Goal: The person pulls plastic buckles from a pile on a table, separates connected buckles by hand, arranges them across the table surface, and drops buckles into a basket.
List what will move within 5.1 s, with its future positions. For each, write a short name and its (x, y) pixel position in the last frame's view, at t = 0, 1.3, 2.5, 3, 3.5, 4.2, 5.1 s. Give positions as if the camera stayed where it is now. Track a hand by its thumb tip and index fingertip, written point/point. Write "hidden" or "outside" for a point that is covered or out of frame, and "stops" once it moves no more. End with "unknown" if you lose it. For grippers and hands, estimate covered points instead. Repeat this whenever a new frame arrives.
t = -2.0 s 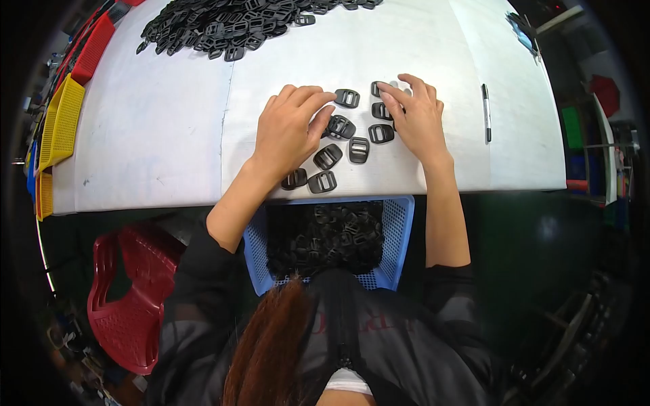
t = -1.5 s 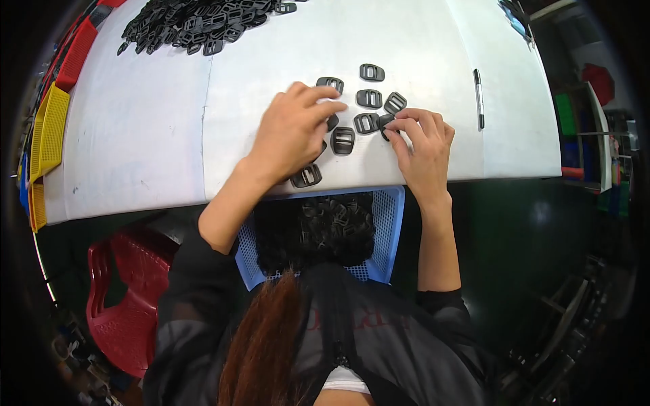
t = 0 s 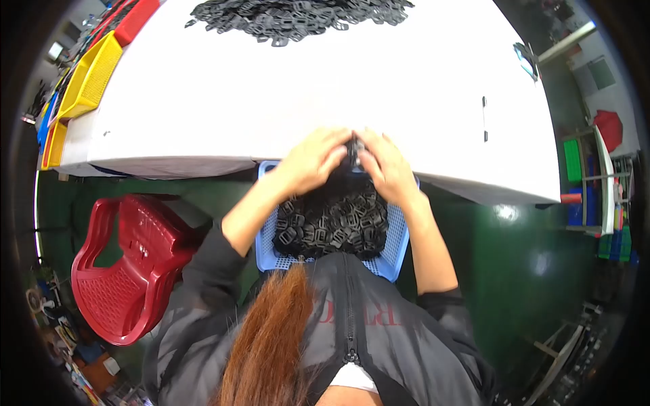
black plastic buckle: hidden hidden hidden (364, 106) (380, 106) stops
left hand: (342, 152)/(349, 133) (329, 59)/(336, 53) (356, 105)/(366, 83) (323, 125)/(324, 100) (349, 93)/(350, 84) (314, 74)/(315, 67) (339, 108)/(340, 93)
right hand: (359, 156)/(358, 133) (380, 103)/(391, 79) (396, 107)/(397, 96) (396, 99)/(396, 91) (384, 99)/(384, 93) (359, 64)/(353, 56) (379, 68)/(380, 64)

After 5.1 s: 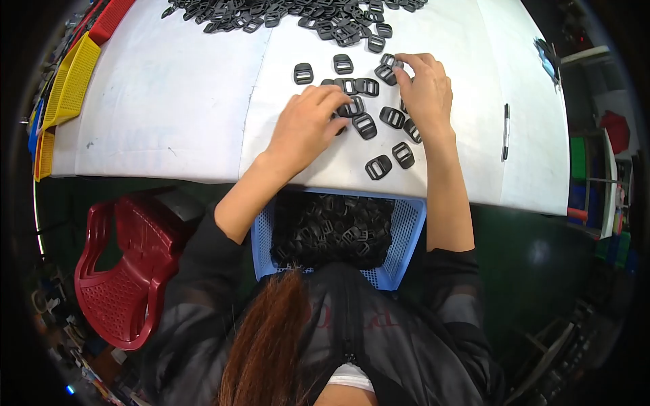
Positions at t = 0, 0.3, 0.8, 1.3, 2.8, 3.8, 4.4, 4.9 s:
black plastic buckle: (350, 107) (333, 123) (330, 123) (330, 123) hidden hidden hidden hidden
black plastic buckle: (368, 87) (368, 87) (369, 79) (354, 98) hidden hidden hidden hidden
left hand: (343, 121)/(344, 104) (321, 135)/(320, 118) (306, 97)/(313, 86) (286, 137)/(291, 121) (357, 130)/(367, 114) (320, 78)/(319, 56) (361, 204)/(379, 193) (285, 107)/(295, 88)
right hand: (394, 69)/(395, 63) (354, 110)/(352, 99) (359, 83)/(364, 78) (350, 80)/(351, 71) (383, 102)/(411, 71) (365, 170)/(361, 148) (348, 23)/(352, 13) (388, 109)/(381, 95)

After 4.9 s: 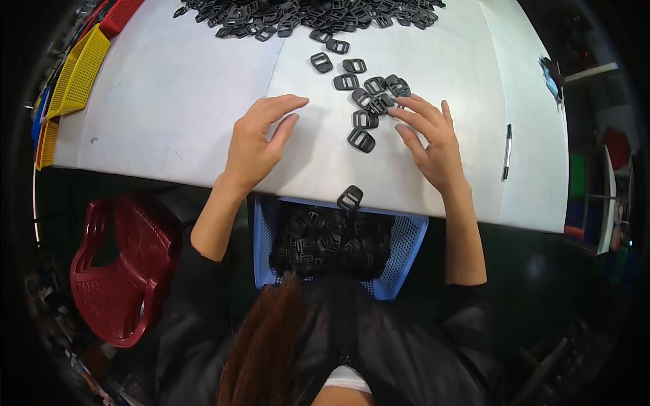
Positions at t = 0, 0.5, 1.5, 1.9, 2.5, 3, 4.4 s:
black plastic buckle: hidden hidden (385, 75) (389, 77) (398, 69) (379, 94) (379, 94)
black plastic buckle: hidden hidden (382, 85) (377, 85) (378, 87) (347, 81) (347, 81)
left hand: (296, 121)/(307, 103) (356, 165)/(375, 151) (378, 93)/(378, 80) (376, 96)/(376, 77) (376, 100)/(380, 83) (337, 73)/(339, 62) (309, 67)/(320, 56)
right hand: (395, 128)/(389, 114) (385, 113)/(380, 102) (392, 85)/(391, 73) (392, 88)/(396, 63) (404, 76)/(405, 70) (392, 85)/(393, 79) (408, 91)/(401, 71)

